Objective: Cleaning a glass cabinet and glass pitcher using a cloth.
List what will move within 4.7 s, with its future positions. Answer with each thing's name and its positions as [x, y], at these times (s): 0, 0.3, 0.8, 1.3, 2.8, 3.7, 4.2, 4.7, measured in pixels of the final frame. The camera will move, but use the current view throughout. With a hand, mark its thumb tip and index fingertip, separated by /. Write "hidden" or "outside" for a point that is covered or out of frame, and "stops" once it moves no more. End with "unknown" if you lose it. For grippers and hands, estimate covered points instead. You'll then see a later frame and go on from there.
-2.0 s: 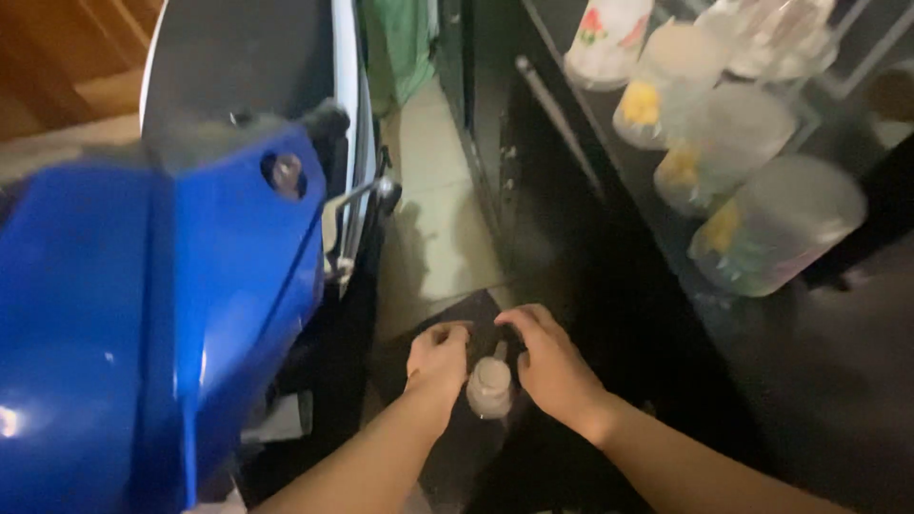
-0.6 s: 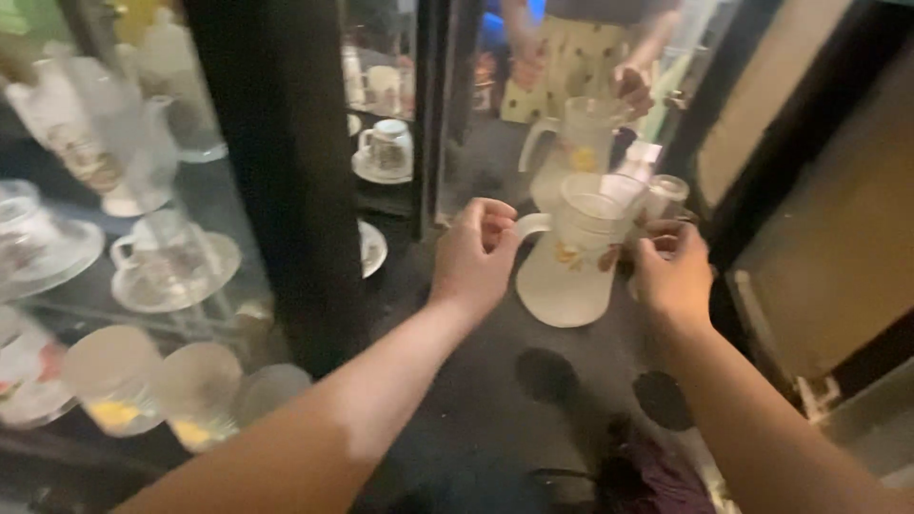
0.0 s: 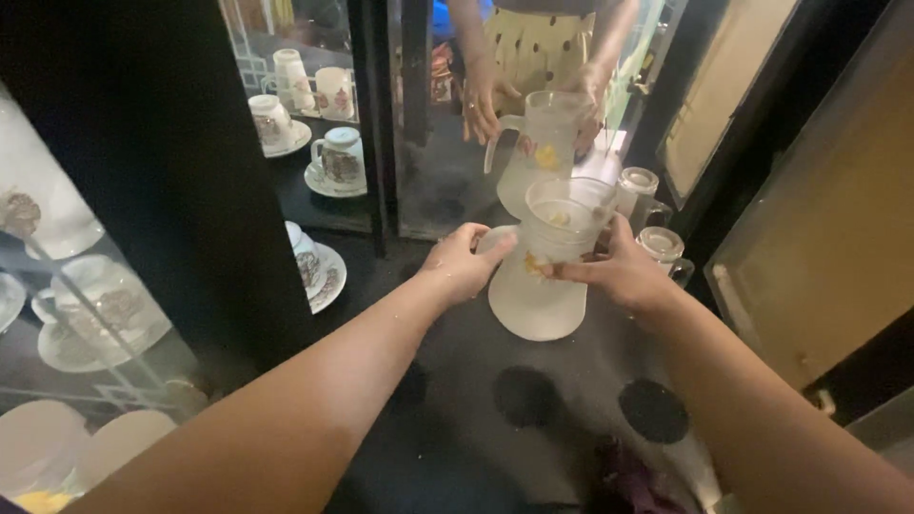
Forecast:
frosted glass pitcher with yellow flower: [547, 264] [549, 268] [523, 289] [480, 408] hidden outside outside outside
left hand: [515, 241]/[483, 233] [502, 265]/[492, 252] [474, 301]/[470, 281] [428, 420]/[428, 401] unknown
right hand: [552, 273]/[592, 214] [537, 261]/[593, 209] [514, 288]/[563, 216] [473, 371]/[503, 267] unknown

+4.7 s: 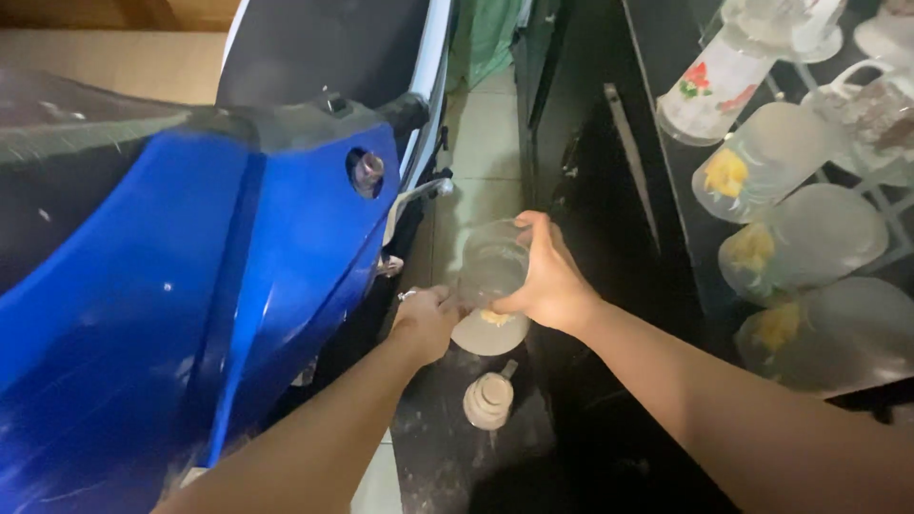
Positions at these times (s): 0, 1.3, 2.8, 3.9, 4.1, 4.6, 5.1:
frosted glass pitcher with yellow flower: [491, 291] [466, 315] [474, 353] stops
left hand: [466, 310]/[467, 301] [448, 336]/[441, 341] [432, 374]/[434, 364] outside outside outside outside
right hand: [495, 307]/[520, 218] [471, 342]/[474, 263] [591, 371]/[574, 324] outside unknown

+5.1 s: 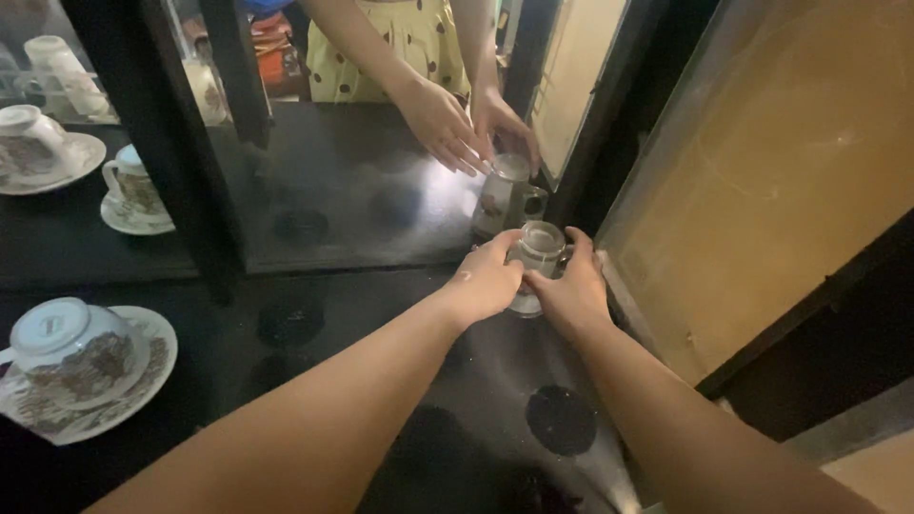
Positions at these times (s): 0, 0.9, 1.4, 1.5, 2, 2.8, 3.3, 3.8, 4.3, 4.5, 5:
glass mug with red flower print: [536, 261] [438, 319] outside outside hidden outside outside outside outside outside hidden
left hand: [516, 262]/[519, 232] [425, 313]/[437, 276] [316, 490]/[268, 404] outside/[228, 447] outside outside outside outside outside outside outside
right hand: [521, 274]/[576, 227] [434, 312]/[479, 268] [255, 478]/[301, 380] outside/[284, 408] outside outside outside outside outside outside outside

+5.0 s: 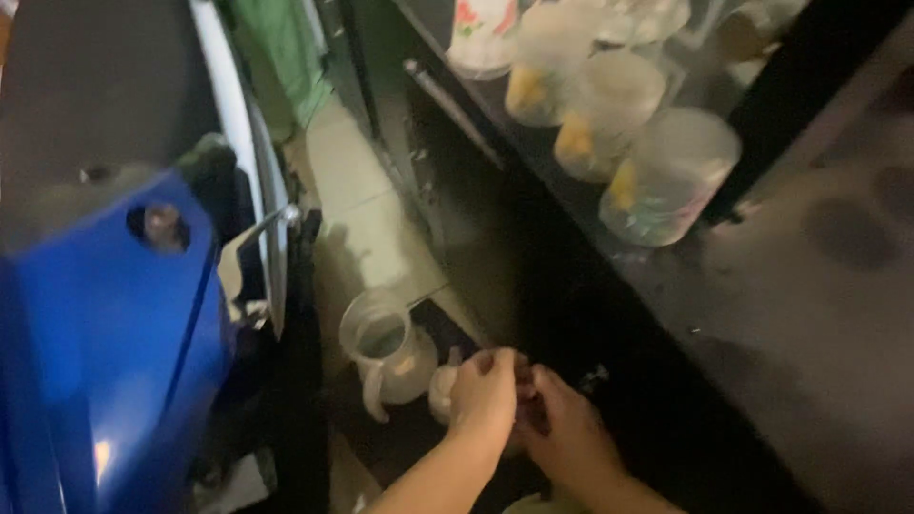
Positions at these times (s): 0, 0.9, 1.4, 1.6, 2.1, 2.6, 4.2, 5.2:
frosted glass pitcher with yellow flower: [387, 350] [387, 350] [387, 350] [387, 350] [387, 350] [387, 350] [387, 350] [376, 328]
left hand: [507, 352]/[521, 367] outside outside outside outside outside [570, 339]/[556, 322] [390, 336]/[382, 327]
right hand: [512, 419]/[518, 383] outside outside outside outside unknown

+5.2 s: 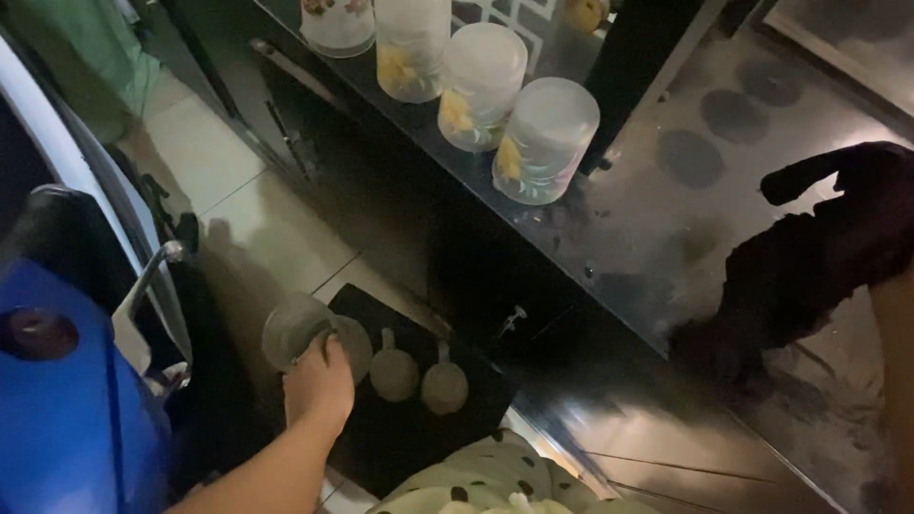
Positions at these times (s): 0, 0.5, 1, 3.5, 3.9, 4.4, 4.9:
frosted glass pitcher with yellow flower: [314, 340] [321, 344] [325, 342] [339, 359] hidden hidden hidden
dark purple cloth: hidden hidden [909, 269] outside outside outside [857, 326]
left hand: [330, 342]/[321, 336] [331, 348]/[326, 356] [357, 352]/[333, 333] [735, 101]/[727, 96] outside outside/[905, 33] [796, 211]/[770, 189]

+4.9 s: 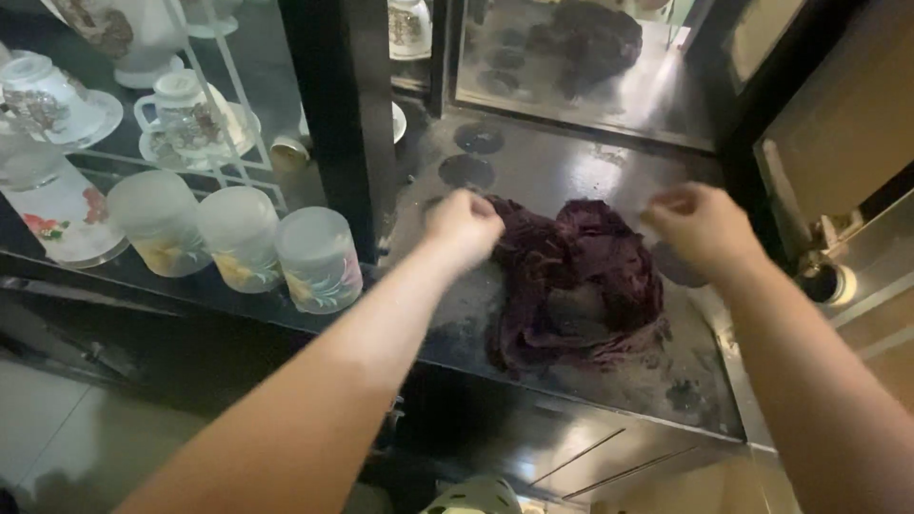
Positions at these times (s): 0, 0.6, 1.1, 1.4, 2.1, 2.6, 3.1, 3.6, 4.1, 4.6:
dark purple cloth: [574, 283] [567, 289] [594, 279] [531, 297] [555, 285] [636, 219] [527, 175] [518, 163] [517, 203] [606, 189]
left hand: [496, 225]/[481, 214] [494, 248]/[492, 237] [452, 215]/[453, 210] [464, 223]/[467, 217] [480, 210]/[485, 208] [469, 196]/[471, 199] [455, 164]/[460, 169] stops
right hand: [632, 214]/[652, 212] [505, 255]/[534, 229] [525, 273]/[551, 239] [456, 302]/[472, 260] [474, 283]/[487, 244] [597, 208]/[626, 192] [503, 154]/[505, 139] [450, 163]/[449, 144] [450, 229]/[446, 210] [586, 202]/[592, 193]

